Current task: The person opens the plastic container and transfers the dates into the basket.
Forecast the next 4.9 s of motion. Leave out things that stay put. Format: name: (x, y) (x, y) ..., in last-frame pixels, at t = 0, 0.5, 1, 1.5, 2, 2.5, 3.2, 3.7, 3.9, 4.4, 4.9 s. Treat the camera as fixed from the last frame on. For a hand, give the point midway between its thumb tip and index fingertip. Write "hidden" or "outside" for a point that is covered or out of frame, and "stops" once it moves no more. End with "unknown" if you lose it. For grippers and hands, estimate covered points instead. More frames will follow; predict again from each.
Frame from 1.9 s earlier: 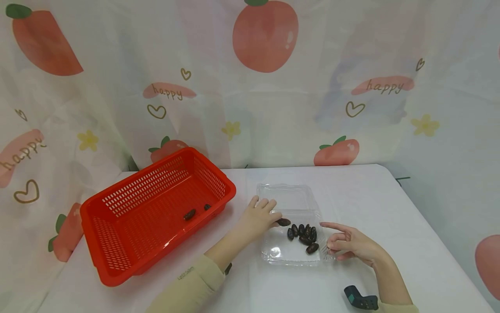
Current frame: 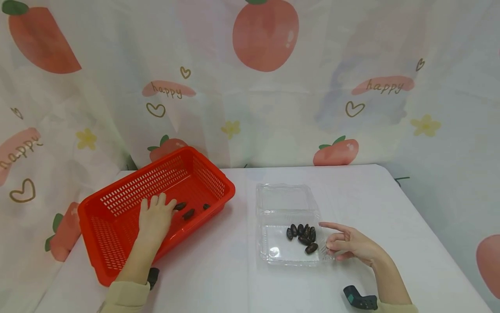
dark brown date: (180, 206) (173, 216) (171, 225) hidden hidden hidden hidden hidden hidden hidden hidden
left hand: (185, 208) (178, 218) (176, 216) (191, 204) (241, 208) (284, 222) (300, 232) (299, 233) (297, 233) (297, 236) (299, 230)

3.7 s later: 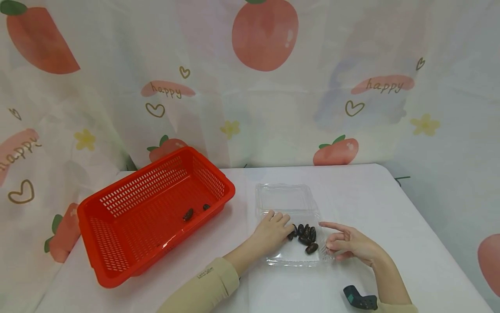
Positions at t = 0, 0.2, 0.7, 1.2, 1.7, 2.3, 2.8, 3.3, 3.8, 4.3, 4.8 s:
dark brown date: (291, 236) (291, 236) (290, 237) (293, 230) (279, 208) (229, 183) (207, 179) (200, 185) (200, 190) (201, 205) (201, 205)
left hand: (299, 233) (298, 233) (297, 236) (299, 230) (285, 209) (235, 187) (214, 183) (208, 187) (208, 191) (208, 193) (213, 185)

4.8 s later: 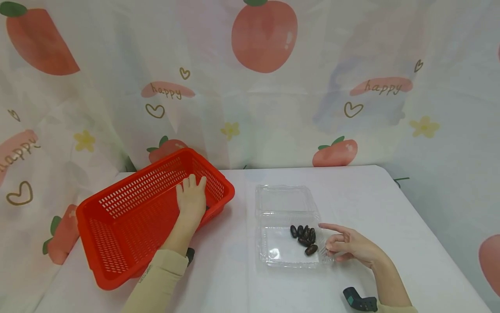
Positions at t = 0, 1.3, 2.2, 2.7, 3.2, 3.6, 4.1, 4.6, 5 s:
dark brown date: (304, 242) (304, 242) hidden hidden hidden hidden hidden (295, 235) (282, 219)
left hand: (213, 186) (304, 237) (317, 250) (315, 244) (317, 245) (316, 247) (315, 244) (303, 233) (287, 218)

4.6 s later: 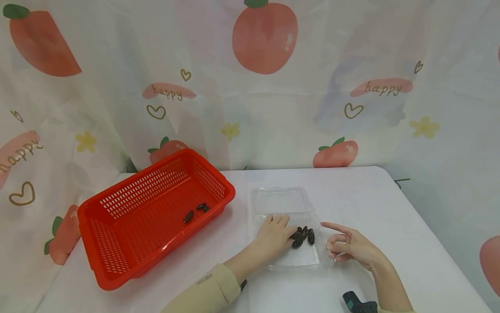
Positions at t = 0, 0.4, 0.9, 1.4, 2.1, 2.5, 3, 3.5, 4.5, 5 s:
dark brown date: (295, 236) (282, 220) (249, 195) (204, 186) (180, 204) (174, 215) (171, 226) stops
left hand: (303, 234) (287, 219) (253, 195) (211, 189) (186, 205) (180, 216) (182, 215) (201, 199) (282, 211) (300, 228)

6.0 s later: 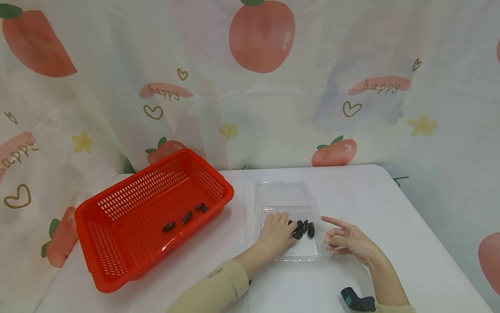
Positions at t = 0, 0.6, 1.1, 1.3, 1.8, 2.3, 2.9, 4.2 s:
dark brown date: (298, 235) (298, 235) (299, 235) (300, 232) (297, 223) (268, 205) (224, 192) (150, 223)
left hand: (305, 231) (305, 234) (306, 234) (307, 231) (303, 223) (275, 206) (231, 195) (158, 225)

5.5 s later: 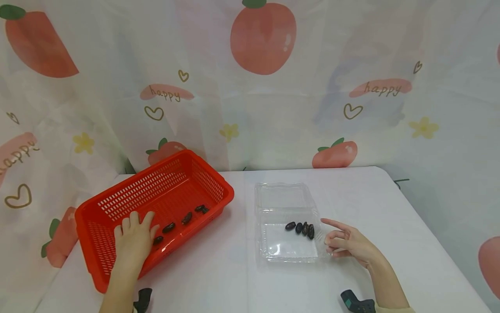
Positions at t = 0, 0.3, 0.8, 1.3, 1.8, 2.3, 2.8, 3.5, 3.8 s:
left hand: (166, 220) (188, 209) (240, 204) (283, 216) (296, 224) stops

